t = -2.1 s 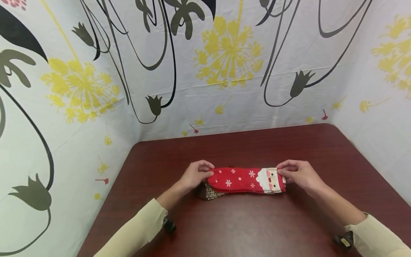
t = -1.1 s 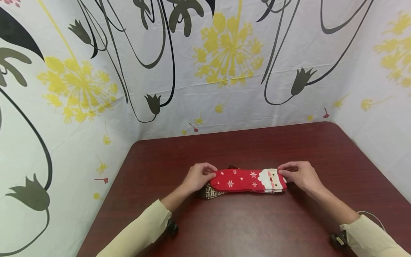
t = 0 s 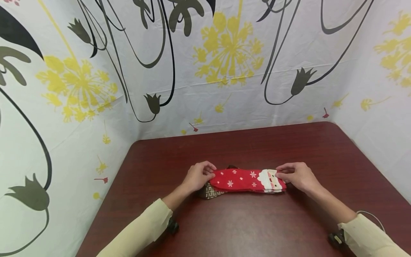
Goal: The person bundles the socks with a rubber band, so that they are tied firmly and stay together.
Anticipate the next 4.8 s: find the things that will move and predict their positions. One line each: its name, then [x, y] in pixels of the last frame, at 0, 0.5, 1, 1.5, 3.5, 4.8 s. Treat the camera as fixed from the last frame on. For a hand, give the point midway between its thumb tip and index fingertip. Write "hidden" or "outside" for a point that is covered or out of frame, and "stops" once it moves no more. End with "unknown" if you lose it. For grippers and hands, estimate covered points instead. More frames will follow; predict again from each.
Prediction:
thin pale rubber band: [369, 221] [369, 221] [369, 221] [369, 221] hidden [277, 180]
left hand: [220, 173] [218, 164] [239, 155] [264, 173] [267, 183] [263, 175]
right hand: [280, 173] [283, 167] [306, 157] [349, 179] unknown

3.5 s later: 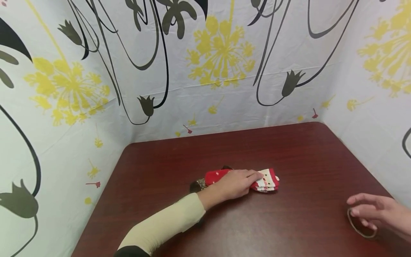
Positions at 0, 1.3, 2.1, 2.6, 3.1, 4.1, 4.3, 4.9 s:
stack of red Santa and brown patterned socks: [241, 181] [243, 176] [241, 175] [237, 168] [236, 175] [234, 177] [234, 177] [234, 174]
thin pale rubber band: hidden [271, 178] [267, 171] [266, 166] [255, 163] [253, 168] stops
left hand: [261, 182] [257, 174] [260, 172] [253, 159] [260, 173] [257, 174] [256, 170] [253, 164]

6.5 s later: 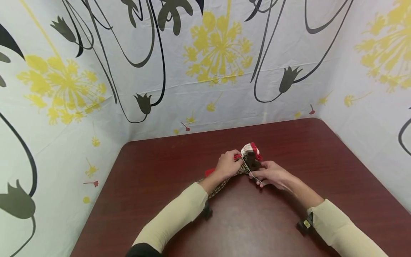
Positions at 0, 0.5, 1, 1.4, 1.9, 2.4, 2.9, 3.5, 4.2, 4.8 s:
thin pale rubber band: [250, 171] [254, 171] [254, 170] [254, 171] [256, 172] [256, 174] [248, 176] [246, 167] [249, 163] [255, 162]
left hand: [246, 159] [253, 161] [252, 156] [254, 160] [255, 162] [253, 163] [254, 165] [252, 162] [248, 155] [256, 163]
right hand: [254, 172] [257, 165] [258, 162] [256, 166] [258, 168] [263, 186] [247, 190] [245, 168] [262, 157] [256, 156]

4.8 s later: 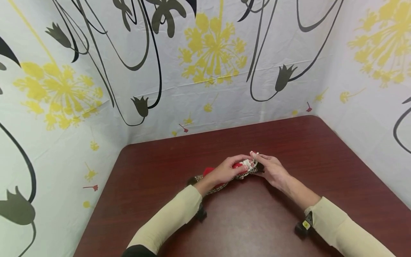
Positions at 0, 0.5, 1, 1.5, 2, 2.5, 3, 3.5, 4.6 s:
thin pale rubber band: [253, 161] [248, 165] [249, 166] [248, 171] [247, 169] [244, 160] stops
left hand: [254, 162] [253, 167] [252, 170] [251, 170] [250, 168] [245, 159] [242, 155] [245, 157] [247, 159]
right hand: [254, 155] [250, 162] [249, 163] [251, 165] [252, 164] [266, 160] [252, 165] [253, 162] [244, 159]

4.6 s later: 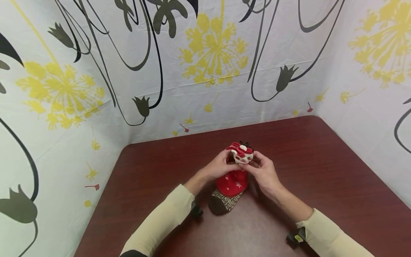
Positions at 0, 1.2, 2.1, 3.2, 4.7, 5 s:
stack of red Santa and brown patterned socks: [232, 178] [242, 186] [244, 183] [242, 185] [245, 181] [245, 173]
left hand: [248, 159] [246, 160] [246, 151] [245, 160] [248, 180] [244, 182]
right hand: [245, 159] [248, 161] [250, 152] [247, 160] [249, 146] [256, 136]

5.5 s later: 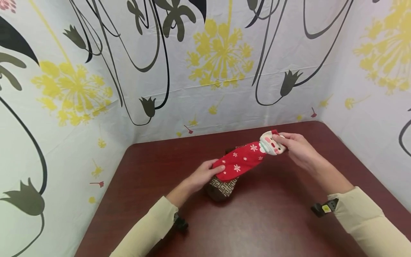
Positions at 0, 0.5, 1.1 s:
stack of red Santa and brown patterned socks: [244, 161] [240, 160] [236, 165]
left hand: [230, 166] [218, 157] [215, 159]
right hand: [275, 136] [276, 149] [271, 158]

